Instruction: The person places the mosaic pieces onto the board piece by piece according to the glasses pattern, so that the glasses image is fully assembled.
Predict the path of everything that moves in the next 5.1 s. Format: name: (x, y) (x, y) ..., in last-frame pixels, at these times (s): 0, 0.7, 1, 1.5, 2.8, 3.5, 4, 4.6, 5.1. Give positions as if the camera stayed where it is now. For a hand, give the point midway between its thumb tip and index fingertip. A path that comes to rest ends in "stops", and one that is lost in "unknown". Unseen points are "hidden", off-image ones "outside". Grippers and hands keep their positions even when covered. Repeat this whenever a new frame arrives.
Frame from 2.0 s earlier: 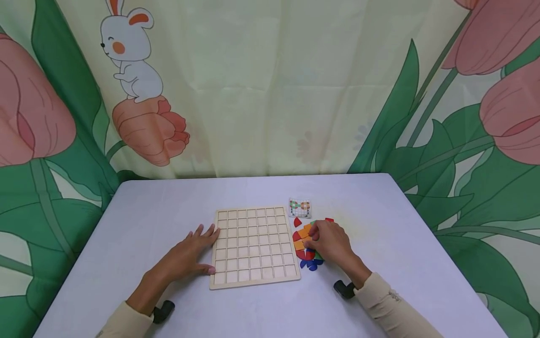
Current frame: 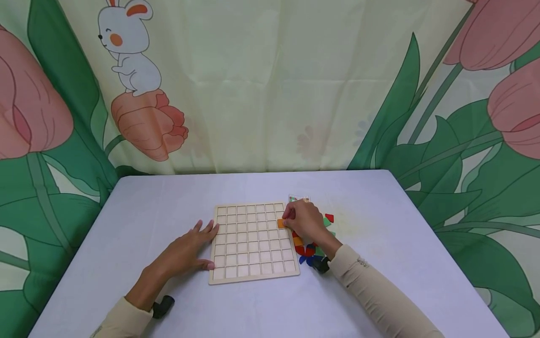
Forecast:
red quarter-circle mosaic tile: (297, 218) (297, 218) (297, 218) (295, 218) (293, 224) (280, 214) stops
right hand: (286, 222) (300, 220) (305, 219) (298, 218) (292, 227) (283, 213) (282, 215) (288, 213) (303, 227)

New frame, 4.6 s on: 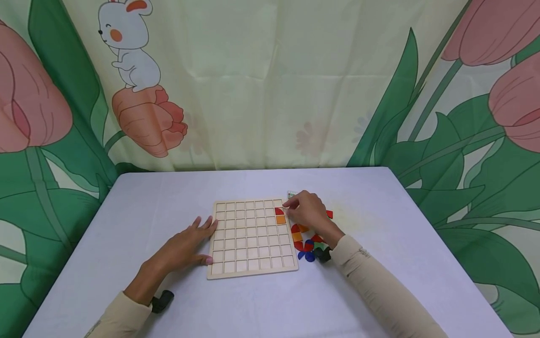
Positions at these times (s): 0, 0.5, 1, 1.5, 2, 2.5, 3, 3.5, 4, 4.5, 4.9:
orange square mosaic tile: (303, 228) (303, 228) (303, 227) (302, 223) (286, 214) (273, 211) stops
right hand: (287, 210) (303, 223) (307, 229) (306, 222) (291, 212) (276, 210) (273, 211) (279, 211) (293, 218) (297, 229) (299, 225)

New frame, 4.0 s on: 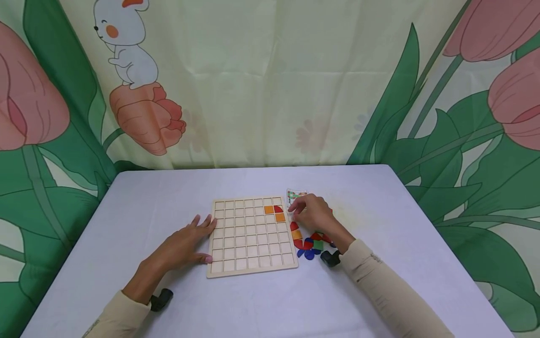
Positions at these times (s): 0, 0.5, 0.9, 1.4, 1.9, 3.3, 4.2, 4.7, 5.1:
red quarter-circle mosaic tile: (294, 225) (294, 227) (294, 226) (282, 216) (265, 212) (259, 211) stops
right hand: (292, 216) (296, 227) (299, 223) (286, 213) (270, 209) (270, 212) (301, 232) (301, 239) (301, 239)

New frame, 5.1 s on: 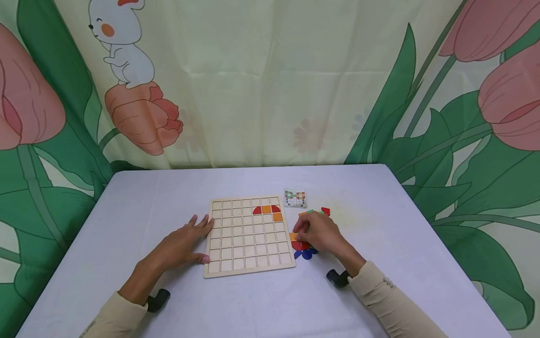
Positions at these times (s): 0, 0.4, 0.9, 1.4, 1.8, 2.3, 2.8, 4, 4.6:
orange square mosaic tile: (294, 237) (295, 237) (284, 226) (267, 220) (258, 218) stops
right hand: (298, 237) (299, 236) (289, 226) (271, 219) (263, 217) (261, 218) (264, 218) (306, 226) (317, 237)

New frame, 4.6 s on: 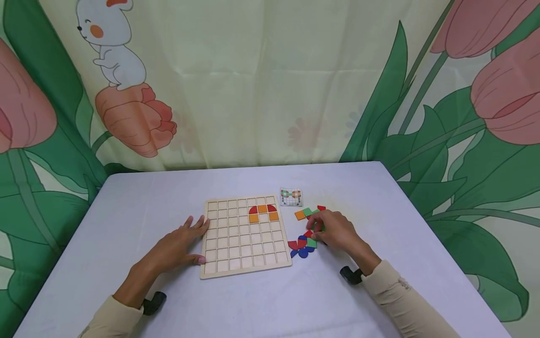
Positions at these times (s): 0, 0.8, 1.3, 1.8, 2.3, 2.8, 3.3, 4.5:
red quarter-circle mosaic tile: (309, 234) (292, 227) (268, 227) (254, 228) stops
right hand: (312, 235) (295, 229) (272, 228) (259, 228) (259, 227) (269, 226) (289, 229) (301, 215)

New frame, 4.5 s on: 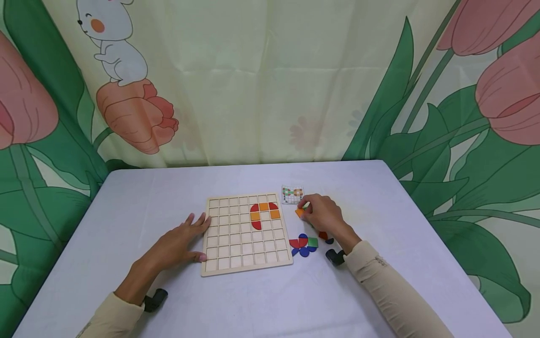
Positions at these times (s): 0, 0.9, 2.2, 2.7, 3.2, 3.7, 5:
orange square mosaic tile: (300, 212) (299, 216) (268, 222) stops
right hand: (303, 214) (301, 218) (271, 220) (269, 223) (271, 224) (288, 220) (318, 218)

